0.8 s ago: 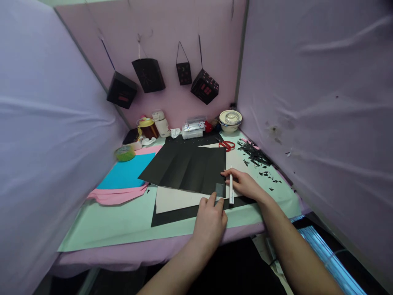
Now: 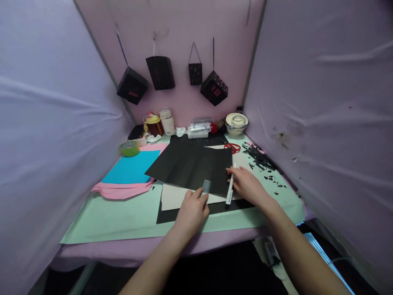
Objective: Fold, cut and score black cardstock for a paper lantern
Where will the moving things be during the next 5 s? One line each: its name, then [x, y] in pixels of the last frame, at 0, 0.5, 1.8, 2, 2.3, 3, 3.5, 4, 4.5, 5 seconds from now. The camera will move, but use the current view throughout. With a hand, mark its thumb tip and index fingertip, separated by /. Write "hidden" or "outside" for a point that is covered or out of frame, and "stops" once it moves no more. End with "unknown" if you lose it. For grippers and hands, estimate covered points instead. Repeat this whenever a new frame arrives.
clear plastic ruler: [205, 192] [205, 196] [207, 202] stops
white pen: [231, 186] [219, 197] stops
right hand: [229, 181]/[225, 176] [219, 189]/[210, 187] stops

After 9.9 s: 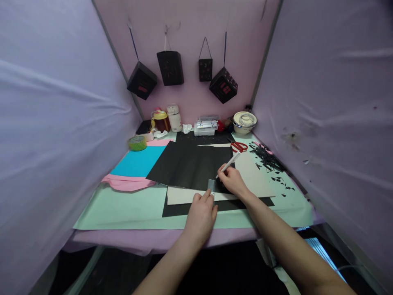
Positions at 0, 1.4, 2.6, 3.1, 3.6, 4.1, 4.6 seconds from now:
clear plastic ruler: [212, 193] [212, 193] [195, 195] [191, 204] stops
white pen: [228, 165] [232, 168] [216, 182] [212, 191] stops
left hand: [215, 204]/[215, 197] [214, 204]/[215, 199] [198, 204]/[198, 194] [189, 196]/[194, 189] [195, 194]/[197, 182] stops
right hand: [220, 172]/[219, 175] [222, 167]/[218, 167] [209, 176]/[203, 170] [204, 186]/[197, 182] stops

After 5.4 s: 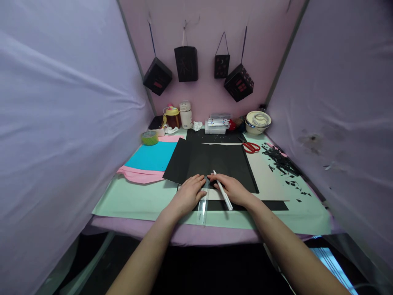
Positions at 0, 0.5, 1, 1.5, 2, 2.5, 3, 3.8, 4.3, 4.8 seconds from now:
white pen: [223, 191] [223, 191] [222, 191] [223, 191] [223, 191] [223, 191] [223, 191] [226, 188] [223, 162] [221, 164]
right hand: [216, 185]/[208, 180] [215, 186]/[208, 181] [215, 186]/[208, 180] [215, 186]/[208, 180] [215, 186]/[208, 180] [215, 186]/[208, 180] [215, 186]/[207, 179] [216, 182]/[210, 176] [213, 166]/[214, 172] [211, 169]/[212, 175]

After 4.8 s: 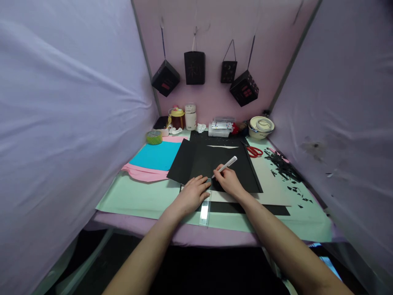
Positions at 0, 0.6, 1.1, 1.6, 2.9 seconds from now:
white pen: [225, 166] [225, 167] [222, 180] [230, 179] [216, 191]
creased black cardstock sheet: [213, 166] [213, 166] [213, 166] [221, 166] [222, 166]
left hand: [209, 193]/[211, 184] [209, 193]/[211, 183] [206, 191]/[208, 184] [202, 197]/[203, 185] [199, 200]/[199, 184]
right hand: [215, 171]/[216, 176] [215, 171]/[217, 176] [215, 174]/[212, 170] [223, 180]/[218, 171] [208, 186]/[202, 181]

